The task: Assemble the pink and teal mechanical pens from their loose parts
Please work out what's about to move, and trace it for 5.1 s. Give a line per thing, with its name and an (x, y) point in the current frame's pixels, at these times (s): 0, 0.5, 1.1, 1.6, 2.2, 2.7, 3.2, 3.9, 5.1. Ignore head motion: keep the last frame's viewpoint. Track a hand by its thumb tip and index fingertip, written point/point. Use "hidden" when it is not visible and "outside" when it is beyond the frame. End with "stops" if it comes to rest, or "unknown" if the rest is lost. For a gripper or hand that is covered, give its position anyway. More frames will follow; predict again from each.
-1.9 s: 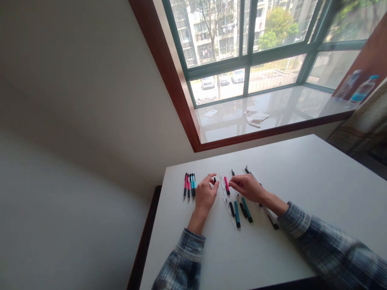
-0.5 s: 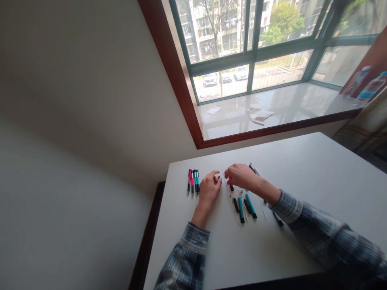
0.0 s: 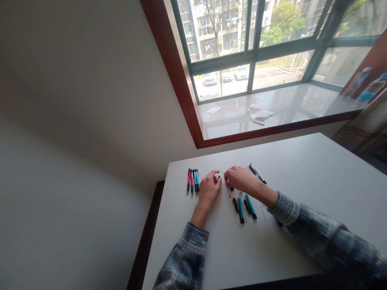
pink pen barrel: (232, 188) (232, 188) (232, 181) (233, 179) (232, 180) (231, 177) (231, 176) (218, 172) (215, 176)
left hand: (220, 179)/(221, 173) (231, 182)/(230, 173) (233, 180)/(230, 172) (232, 178)/(232, 175) (235, 181)/(232, 178) (230, 177)/(231, 176) (230, 177)/(228, 176) (217, 175)/(217, 170) (216, 178)/(217, 176)
right hand: (229, 180)/(227, 181) (235, 169)/(235, 168) (237, 165)/(234, 166) (235, 164)/(232, 164) (235, 163)/(233, 164) (234, 163)/(232, 164) (235, 161)/(233, 162) (229, 160)/(224, 162) (230, 167)/(228, 170)

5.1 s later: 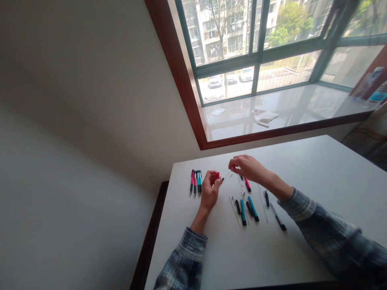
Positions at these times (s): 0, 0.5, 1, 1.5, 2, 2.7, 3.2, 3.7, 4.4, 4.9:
pink pen barrel: (217, 176) (219, 183) (217, 183) (218, 183) (213, 183) (212, 182) (212, 182) (211, 182) (215, 183) (214, 184)
thin white ink refill: (227, 174) (227, 177) (226, 180) (227, 180) (225, 173) (225, 170) (225, 171) (222, 171) (228, 166) (227, 167)
left hand: (219, 178)/(219, 176) (222, 183)/(225, 181) (220, 182)/(221, 179) (221, 184)/(220, 184) (222, 177)/(222, 181) (222, 176)/(222, 179) (223, 176)/(222, 178) (222, 176)/(220, 177) (222, 181)/(223, 179) (227, 179)/(225, 178)
right hand: (232, 168)/(231, 171) (234, 174)/(233, 175) (234, 170)/(235, 173) (236, 167)/(234, 169) (234, 157)/(233, 154) (229, 161)/(229, 158) (226, 165)/(225, 161) (225, 167)/(224, 166) (228, 161)/(227, 160) (228, 163)/(227, 161)

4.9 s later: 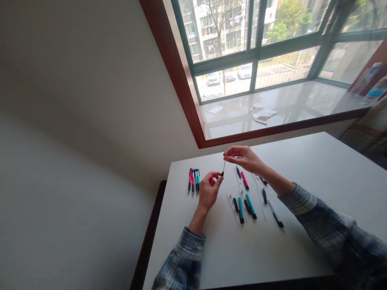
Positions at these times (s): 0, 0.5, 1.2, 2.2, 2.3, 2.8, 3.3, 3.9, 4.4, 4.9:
pink pen barrel: (212, 182) (210, 181) (215, 181) (216, 180) (216, 180) (216, 180) (204, 175) (205, 175) (216, 176) (218, 177)
black pen grip with tip: (221, 174) (221, 172) (225, 175) hidden hidden hidden (216, 170) (216, 166) (223, 156) (222, 159)
thin white ink refill: (224, 164) (222, 163) (219, 164) (216, 170) (216, 170) (216, 171) (199, 167) (201, 165) (214, 167) (219, 169)
left hand: (224, 176)/(222, 176) (223, 175)/(221, 174) (227, 178)/(225, 177) (230, 177)/(227, 176) (230, 177)/(227, 175) (231, 178)/(228, 177) (218, 172)/(216, 170) (214, 172)/(213, 168) (218, 179)/(220, 181) (221, 181)/(222, 183)
right hand: (225, 160)/(224, 158) (221, 166)/(221, 164) (220, 162)/(220, 160) (217, 175)/(216, 177) (216, 175)/(216, 177) (214, 176)/(217, 178) (219, 169)/(221, 167) (221, 167)/(219, 166) (226, 155)/(221, 151) (223, 158)/(218, 153)

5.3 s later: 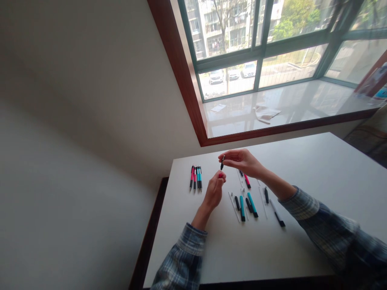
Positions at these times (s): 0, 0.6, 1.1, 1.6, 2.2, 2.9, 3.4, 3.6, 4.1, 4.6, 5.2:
black pen grip with tip: (223, 164) (221, 169) (221, 170) (222, 171) (223, 172) (224, 173) (222, 173) (222, 173) hidden hidden hidden
left hand: (223, 178)/(224, 182) (224, 176)/(225, 180) (227, 175)/(229, 174) (220, 172)/(227, 179) (222, 173)/(228, 179) (222, 173)/(228, 179) (221, 172)/(226, 179) (219, 172)/(226, 179) (220, 174)/(224, 178) (221, 174)/(221, 175) (220, 175)/(221, 176)
right hand: (223, 164)/(218, 159) (221, 168)/(218, 166) (218, 170)/(230, 169) (222, 170)/(222, 171) (221, 170)/(224, 169) (221, 168)/(228, 171) (221, 170)/(221, 171) (222, 169)/(226, 173) (218, 169)/(223, 171) (217, 167)/(224, 171) (216, 169)/(222, 173)

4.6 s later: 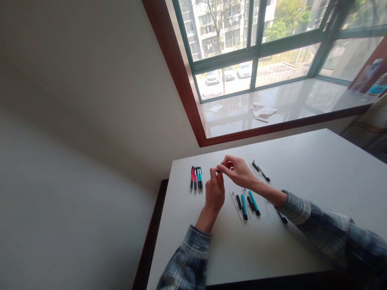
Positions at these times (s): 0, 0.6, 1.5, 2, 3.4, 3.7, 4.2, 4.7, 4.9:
pink pen barrel: hidden hidden hidden (229, 170) (226, 189) (222, 173) (207, 178) (205, 173) (205, 173)
black pen grip with tip: hidden hidden hidden (220, 176) (214, 185) (212, 168) (202, 171) (206, 184) (206, 184)
right hand: (217, 166)/(225, 170) (216, 168)/(223, 172) (214, 171)/(221, 175) (241, 161)/(244, 167) (238, 197)/(237, 195) (231, 179)/(231, 179) (214, 186)/(210, 180) (213, 181)/(209, 179) (230, 170)/(227, 170)

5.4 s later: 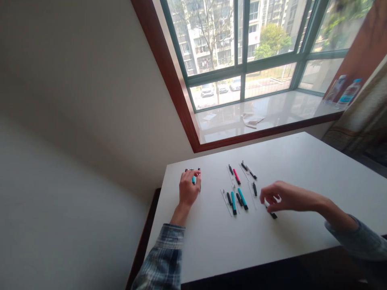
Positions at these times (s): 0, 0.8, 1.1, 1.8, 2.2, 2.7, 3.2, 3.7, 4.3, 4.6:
black pen grip with tip: (231, 170) (231, 170) (231, 170) (231, 170) (231, 170) (229, 167) (227, 166) (228, 162) (231, 166) (231, 166)
left hand: (199, 177)/(202, 175) (228, 162)/(227, 161) (228, 163)/(228, 163) (235, 165)/(235, 166) (228, 166)/(226, 161) (231, 170)/(229, 164) (229, 168)/(228, 164) (230, 164)/(230, 161) (234, 167)/(236, 166) (234, 167)/(236, 166)
right hand: (267, 211)/(264, 207) (249, 170)/(248, 173) (242, 161)/(240, 163) (235, 168)/(236, 168) (238, 164)/(235, 159) (238, 165)/(235, 164) (239, 163)/(237, 161) (240, 163)/(239, 163) (238, 166)/(237, 165) (238, 166)/(236, 165)

